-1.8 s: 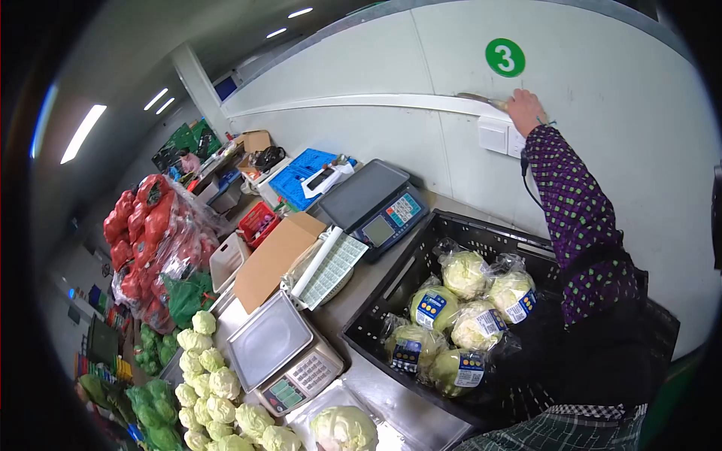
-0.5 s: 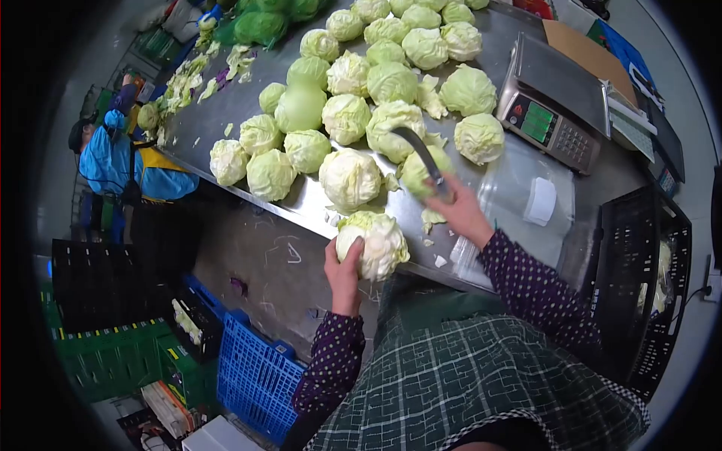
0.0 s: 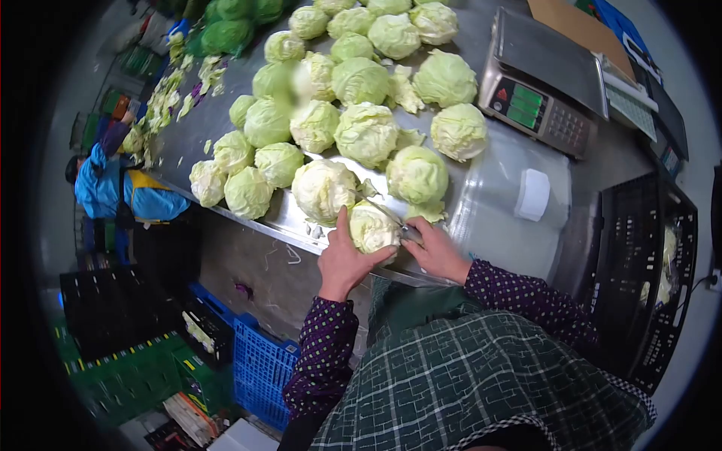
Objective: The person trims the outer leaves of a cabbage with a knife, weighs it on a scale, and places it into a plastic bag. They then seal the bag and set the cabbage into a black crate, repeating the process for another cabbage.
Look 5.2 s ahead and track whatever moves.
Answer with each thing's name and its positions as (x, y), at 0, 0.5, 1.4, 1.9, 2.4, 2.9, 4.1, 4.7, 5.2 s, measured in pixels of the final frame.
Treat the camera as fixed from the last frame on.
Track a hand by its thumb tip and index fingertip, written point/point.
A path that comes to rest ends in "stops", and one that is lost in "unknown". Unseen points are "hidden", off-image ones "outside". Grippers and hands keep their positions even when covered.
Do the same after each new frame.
curved knife with wooden handle: (397, 224) (405, 236) (403, 234) (408, 221) (402, 223) (408, 209) (406, 212) (436, 189) (428, 188)
pale green cabbage: (373, 229) (378, 228) (376, 230) (380, 230) (381, 232) (388, 229) (395, 231) (370, 235) (362, 239)
left hand: (391, 249)/(344, 217) (393, 241)/(347, 203) (389, 240)/(347, 209) (394, 245)/(352, 208) (395, 257)/(355, 212) (406, 253)/(360, 212) (411, 254)/(387, 213) (375, 251)/(346, 211) (359, 256)/(331, 210)
right hand: (405, 241)/(408, 223) (428, 259)/(424, 241) (426, 255)/(422, 239) (420, 240)/(423, 230) (410, 234)/(412, 215) (409, 212)/(416, 220) (402, 220)/(413, 211) (420, 203)/(429, 202) (407, 213)/(405, 215)

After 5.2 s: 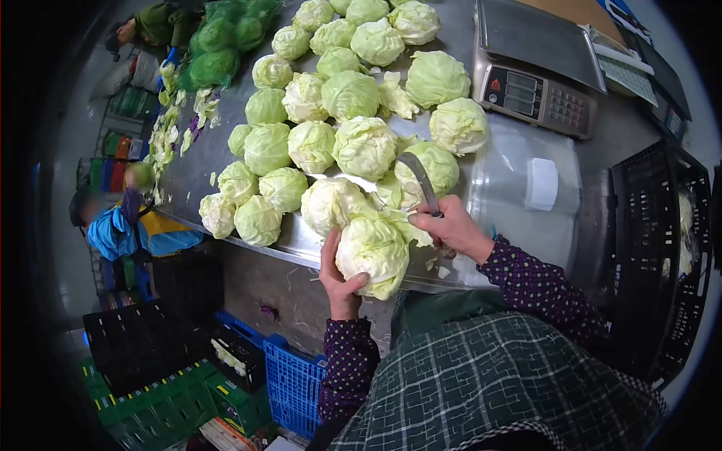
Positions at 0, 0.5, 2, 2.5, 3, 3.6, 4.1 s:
curved knife with wooden handle: (430, 195) (366, 224) (395, 164) (372, 188) (382, 196) (401, 246) (419, 271)
pale green cabbage: (372, 255) (330, 224) (322, 267) (304, 268) (304, 264) (303, 250) (573, 261)
left hand: (369, 273)/(338, 230) (326, 257)/(287, 224) (289, 264)/(310, 220) (349, 243)/(320, 224) (290, 258)/(305, 227) (303, 257)/(300, 225) (508, 257)/(513, 226)
right hand: (412, 224)/(411, 225) (354, 254)/(368, 215) (373, 207)/(370, 198) (360, 227)/(369, 192) (377, 234)/(379, 198) (408, 264)/(402, 239) (612, 228)/(569, 208)

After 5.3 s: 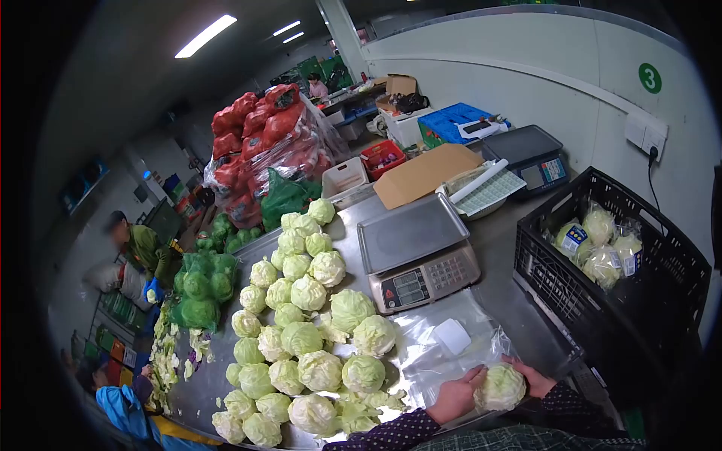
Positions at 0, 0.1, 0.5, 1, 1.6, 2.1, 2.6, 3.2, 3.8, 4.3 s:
pale green cabbage: (499, 387) (501, 387) (485, 371) (473, 381) (450, 382) (476, 423) (480, 426) (478, 394) stops
clear plastic bag: (468, 356) (470, 356) (471, 363) (474, 377) (454, 377) (478, 437) (481, 431) (485, 393) (478, 393) (469, 390)
thin plastic seal strip: hidden hidden hidden hidden hidden outside (623, 419) hidden hidden hidden
left hand: (473, 394)/(484, 369) (481, 394)/(493, 367) (483, 396)/(500, 378) (457, 412)/(459, 407) (405, 374)/(395, 383) outside outside (451, 440)/(449, 391) (431, 384)/(446, 389) (428, 373)/(434, 376)
right hand: (511, 364)/(500, 361) (512, 375)/(505, 365) (510, 365)/(519, 365) (507, 345)/(508, 344) (499, 339)/(502, 331) outside/(506, 446) (608, 439)/(605, 438) (530, 401)/(532, 390) (516, 396)/(513, 391) (512, 356)/(507, 364)

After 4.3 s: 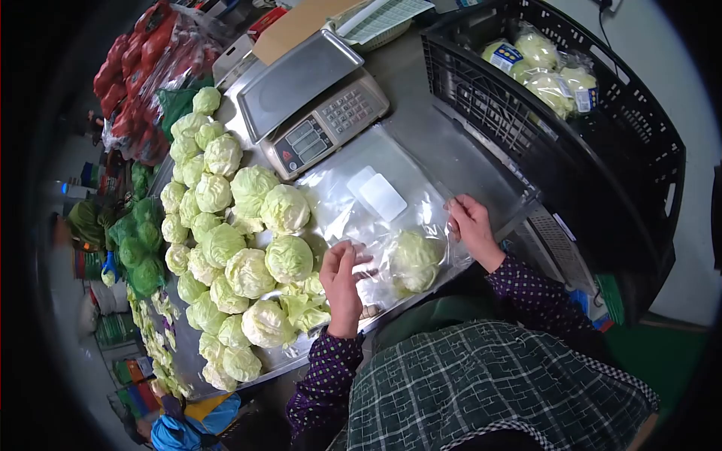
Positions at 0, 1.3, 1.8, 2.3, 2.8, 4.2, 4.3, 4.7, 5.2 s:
pale green cabbage: (414, 260) (530, 134) hidden hidden hidden hidden hidden hidden hidden
pale green cabbage: (250, 273) (250, 273) (250, 273) (250, 272) (238, 270) (297, 232) (295, 229) (294, 265) (283, 319)
clear plastic bag: (406, 255) (522, 132) hidden hidden hidden hidden hidden hidden hidden
left hand: (345, 244)/(355, 246) (486, 225)/(501, 199) (346, 250)/(339, 239) (257, 276)/(227, 285) (243, 291)/(209, 299) (283, 285)/(241, 255) (287, 276)/(243, 245) (272, 294)/(259, 274) (277, 338)/(252, 322)
right hand: (450, 202)/(446, 212) (566, 159)/(555, 122) (615, 163)/(614, 142) (278, 239)/(277, 220) (223, 264)/(223, 248) (318, 199)/(283, 223) (313, 197)/(279, 225) (297, 230)/(296, 230) (270, 318)/(252, 297)

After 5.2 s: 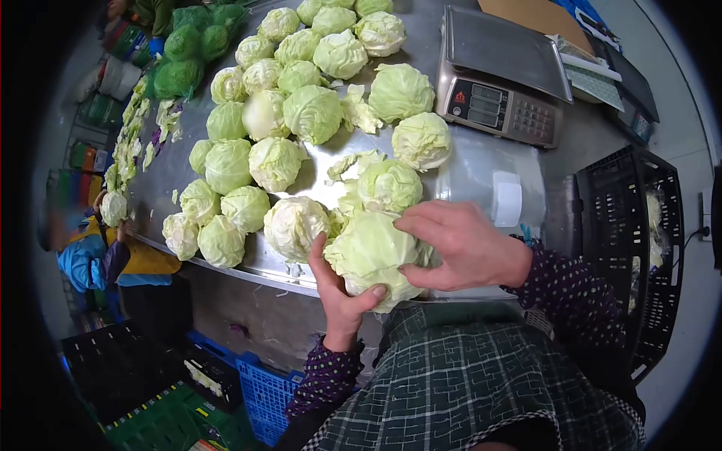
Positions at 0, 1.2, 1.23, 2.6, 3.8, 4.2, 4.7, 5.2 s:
pale green cabbage: (377, 258) (347, 291) (346, 287) (308, 262) (284, 249) stops
left hand: (381, 286)/(326, 233) (313, 319)/(311, 249) (310, 316)/(311, 250) (288, 287)/(283, 245) (250, 277)/(265, 236) (254, 278)/(267, 236) (252, 270)/(271, 230) (253, 282)/(264, 239)
right hand: (410, 266)/(403, 224) (355, 234)/(347, 181) (355, 257)/(343, 199) (351, 262)/(348, 244) (337, 269)/(327, 237) (332, 266)/(324, 234) (324, 281)/(315, 232) (326, 294)/(334, 275)

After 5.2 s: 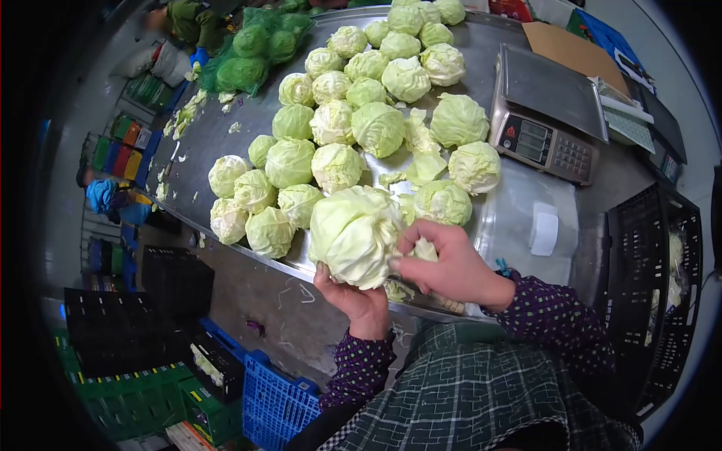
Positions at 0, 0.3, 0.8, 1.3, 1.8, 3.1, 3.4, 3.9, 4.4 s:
pale green cabbage: (357, 237) (359, 235) (371, 234) (377, 240) (386, 246) (384, 248) (390, 251) (400, 262) (413, 291)
left hand: (314, 263)/(328, 228) (316, 254)/(340, 220) (329, 251)/(354, 218) (331, 254)/(363, 225) (337, 255)/(363, 226) (340, 297)/(344, 233) (348, 293)/(358, 237) unknown
right hand: (392, 276)/(400, 262) (398, 270)/(393, 218) (414, 258)/(400, 210) (416, 263)/(400, 219) (424, 248)/(407, 225) (433, 280)/(413, 208) (434, 271)/(429, 214) (442, 262)/(447, 252) (466, 238)/(442, 223)

